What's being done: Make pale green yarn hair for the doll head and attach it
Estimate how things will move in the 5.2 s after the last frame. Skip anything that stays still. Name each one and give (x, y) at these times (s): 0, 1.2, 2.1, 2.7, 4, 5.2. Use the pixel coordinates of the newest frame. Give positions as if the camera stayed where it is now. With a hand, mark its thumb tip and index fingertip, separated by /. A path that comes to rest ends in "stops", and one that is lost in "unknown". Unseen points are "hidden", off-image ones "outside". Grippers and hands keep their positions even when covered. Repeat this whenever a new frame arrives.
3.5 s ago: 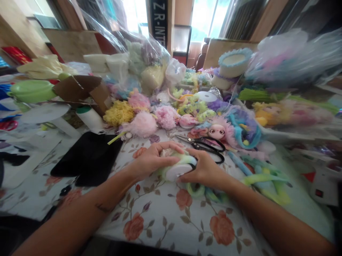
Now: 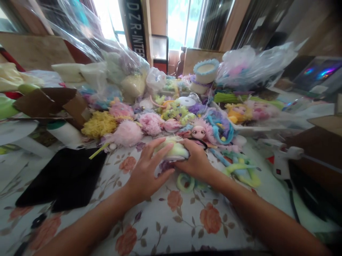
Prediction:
round white base wrapped in pastel yarn: (173, 152) (175, 162) (173, 157) (172, 161) (171, 158) (170, 158)
left hand: (172, 167)/(173, 146) (137, 137)/(137, 135) (174, 173)/(165, 139) (176, 178)/(166, 137) (175, 172)/(166, 139) (173, 169)/(168, 148)
right hand: (173, 160)/(174, 146) (175, 172)/(179, 139) (175, 171)/(179, 139) (172, 174)/(175, 142) (173, 170)/(176, 141) (172, 172)/(177, 140)

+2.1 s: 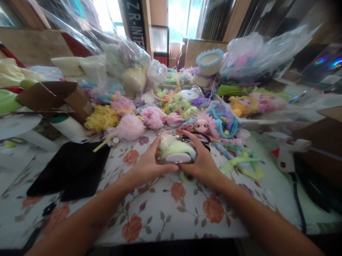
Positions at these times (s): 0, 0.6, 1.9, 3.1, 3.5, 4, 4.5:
round white base wrapped in pastel yarn: (176, 150) (176, 154) (174, 151) (173, 151) (165, 148) (165, 150) (166, 151)
left hand: (177, 166)/(168, 132) (179, 170)/(168, 130) (178, 164)/(169, 132) (176, 161)/(171, 141) (174, 156)/(165, 136) (175, 161)/(169, 139) (175, 162)/(169, 140)
right hand: (178, 164)/(182, 133) (175, 167)/(178, 135) (177, 163)/(179, 134) (176, 164)/(180, 133) (180, 157)/(176, 151) (175, 156)/(169, 155) (175, 158)/(169, 151)

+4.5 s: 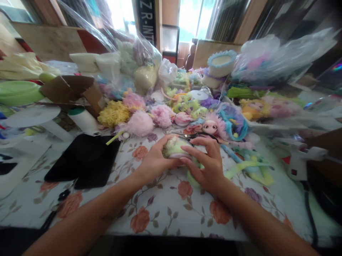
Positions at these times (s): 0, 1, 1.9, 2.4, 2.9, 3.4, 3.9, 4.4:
round white base wrapped in pastel yarn: (176, 149) (175, 139) (177, 139) (181, 143) (183, 144) (180, 144) (178, 144) (180, 148)
long pale green and blue yarn strand: (193, 178) (195, 173) (151, 174) (165, 182) stops
left hand: (185, 160)/(179, 138) (176, 147)/(169, 129) (179, 147)/(172, 132) (182, 152)/(175, 136) (176, 148)/(182, 138) (185, 157)/(178, 138) (186, 157)/(180, 139) (188, 161)/(185, 141)
right hand: (185, 156)/(181, 149) (190, 150)/(191, 146) (164, 176)/(164, 172) (180, 155)/(195, 132) (183, 156)/(194, 133) (184, 157)/(193, 132) (193, 156)/(185, 152) (185, 163)/(178, 149)

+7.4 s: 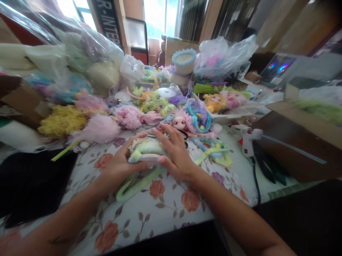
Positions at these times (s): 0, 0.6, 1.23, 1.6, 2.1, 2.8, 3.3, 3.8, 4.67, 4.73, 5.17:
round white base wrapped in pastel yarn: (147, 150) (145, 151) (144, 148) (143, 150) (142, 147) (140, 145) (141, 147) (142, 150) (146, 147) (143, 144) (142, 142)
left hand: (153, 161)/(147, 135) (150, 161)/(145, 134) (144, 151)/(146, 148) (146, 154)/(144, 133) (143, 151)/(140, 130) (142, 149)/(139, 130) (144, 151)/(139, 129) (149, 159)/(143, 132) (151, 156)/(142, 130) (150, 153)/(139, 128) (149, 151)/(133, 125)
right hand: (157, 160)/(153, 132) (158, 158)/(151, 135) (156, 158)/(159, 125) (159, 154)/(156, 131) (164, 155)/(160, 149) (161, 155)/(155, 145) (157, 160)/(150, 140) (152, 169)/(145, 143) (173, 134)/(171, 124) (190, 126)/(187, 119) (249, 149)/(251, 145)

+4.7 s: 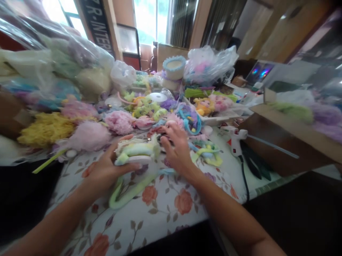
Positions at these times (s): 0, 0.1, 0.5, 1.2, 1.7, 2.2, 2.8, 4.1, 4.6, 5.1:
round white base wrapped in pastel yarn: (137, 152) (134, 150) (133, 148) (129, 144) (129, 143) (132, 146) (133, 147) (130, 145) stops
white hot glue gun with red trigger: (236, 138) (236, 138) (235, 139) (200, 151) (173, 170) (169, 171) (170, 171) (173, 168) (173, 167) (170, 168)
left hand: (143, 161)/(133, 136) (141, 158)/(130, 134) (140, 157)/(124, 131) (136, 157)/(119, 131) (135, 156)/(119, 131) (138, 159)/(123, 132) (138, 159)/(124, 132) (136, 157)/(121, 132) stops
right hand: (164, 138)/(162, 128) (180, 130)/(177, 123) (236, 148)/(239, 145) (187, 170)/(188, 173) (159, 183)/(158, 192) (156, 185)/(161, 201) (156, 186)/(161, 199) (159, 180)/(165, 202) (159, 179)/(162, 190) (157, 181)/(159, 189)

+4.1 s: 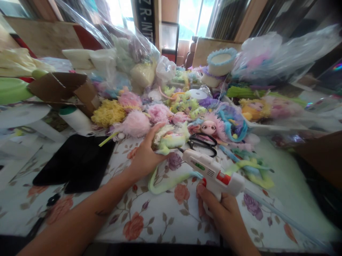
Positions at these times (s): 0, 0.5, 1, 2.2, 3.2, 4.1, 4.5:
white hot glue gun with red trigger: (214, 174) (214, 173) (210, 173) (213, 174) (217, 172) (209, 177) (207, 178)
right hand: (197, 183)/(200, 208) (197, 182)/(197, 194) (196, 183)/(195, 191) (197, 184)/(199, 203) (199, 183)/(194, 184) (194, 190)/(195, 201) (193, 190)/(196, 206)

